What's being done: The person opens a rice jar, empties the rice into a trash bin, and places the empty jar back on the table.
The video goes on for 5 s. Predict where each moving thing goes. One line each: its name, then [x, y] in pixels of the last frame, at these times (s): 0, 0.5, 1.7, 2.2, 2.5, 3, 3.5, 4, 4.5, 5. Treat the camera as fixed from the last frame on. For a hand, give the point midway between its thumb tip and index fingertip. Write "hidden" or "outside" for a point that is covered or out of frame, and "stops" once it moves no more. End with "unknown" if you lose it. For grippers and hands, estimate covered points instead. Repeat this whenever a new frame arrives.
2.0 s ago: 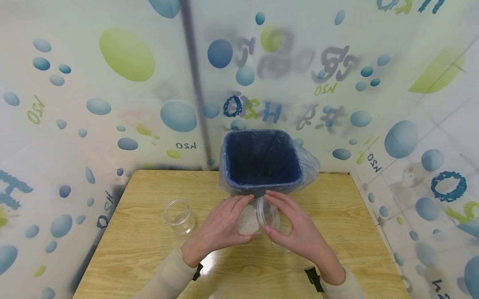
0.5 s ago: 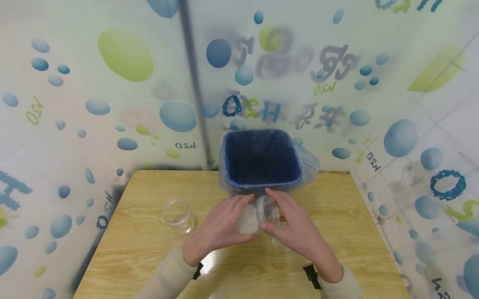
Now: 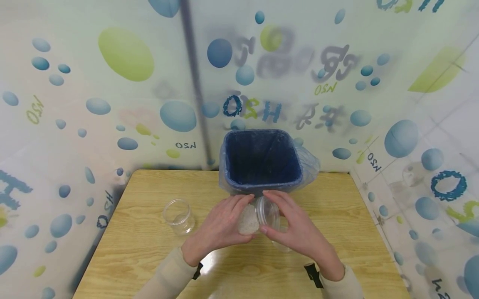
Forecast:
right hand: [258, 210] [261, 206] [261, 214] [264, 209] [264, 202] [260, 208] [260, 213] [264, 208] [264, 205] [261, 209]

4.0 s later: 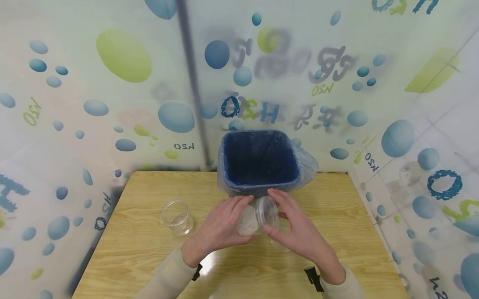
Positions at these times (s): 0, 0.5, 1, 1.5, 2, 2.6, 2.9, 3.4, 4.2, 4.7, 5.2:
clear plastic jar lid: [268, 213] [269, 214] [269, 214] [269, 214] [270, 215] [269, 214] [268, 213] [268, 214] [278, 211] [298, 211] [306, 214]
right hand: [262, 209] [262, 205] [259, 209] [261, 212] [262, 214] [260, 207] [258, 209] [258, 213] [271, 211] [288, 209] [295, 213]

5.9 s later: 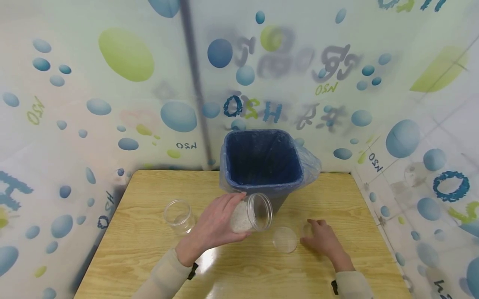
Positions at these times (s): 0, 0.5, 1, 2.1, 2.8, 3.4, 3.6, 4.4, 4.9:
clear plastic rice jar: [246, 215] [245, 214] hidden [243, 212] [237, 207] [226, 186] [224, 179] [221, 166] [222, 162]
right hand: [301, 230] [300, 233] [306, 222] [300, 169] [296, 177] stops

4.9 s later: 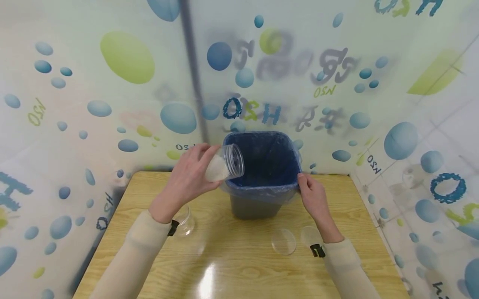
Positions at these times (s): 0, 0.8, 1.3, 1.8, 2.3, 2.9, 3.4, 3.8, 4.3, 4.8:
clear plastic rice jar: [221, 164] [222, 161] [223, 161] [224, 160] [226, 160] [227, 160] stops
left hand: [216, 164] [216, 160] [218, 159] [219, 158] stops

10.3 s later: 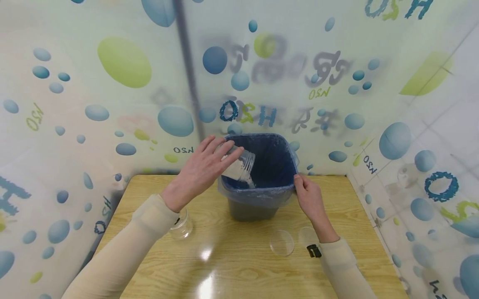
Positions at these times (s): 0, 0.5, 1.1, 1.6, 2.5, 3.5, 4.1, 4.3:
left hand: [226, 154] [226, 154] [226, 154] [226, 154] [226, 152] [228, 155] [231, 154] [236, 157]

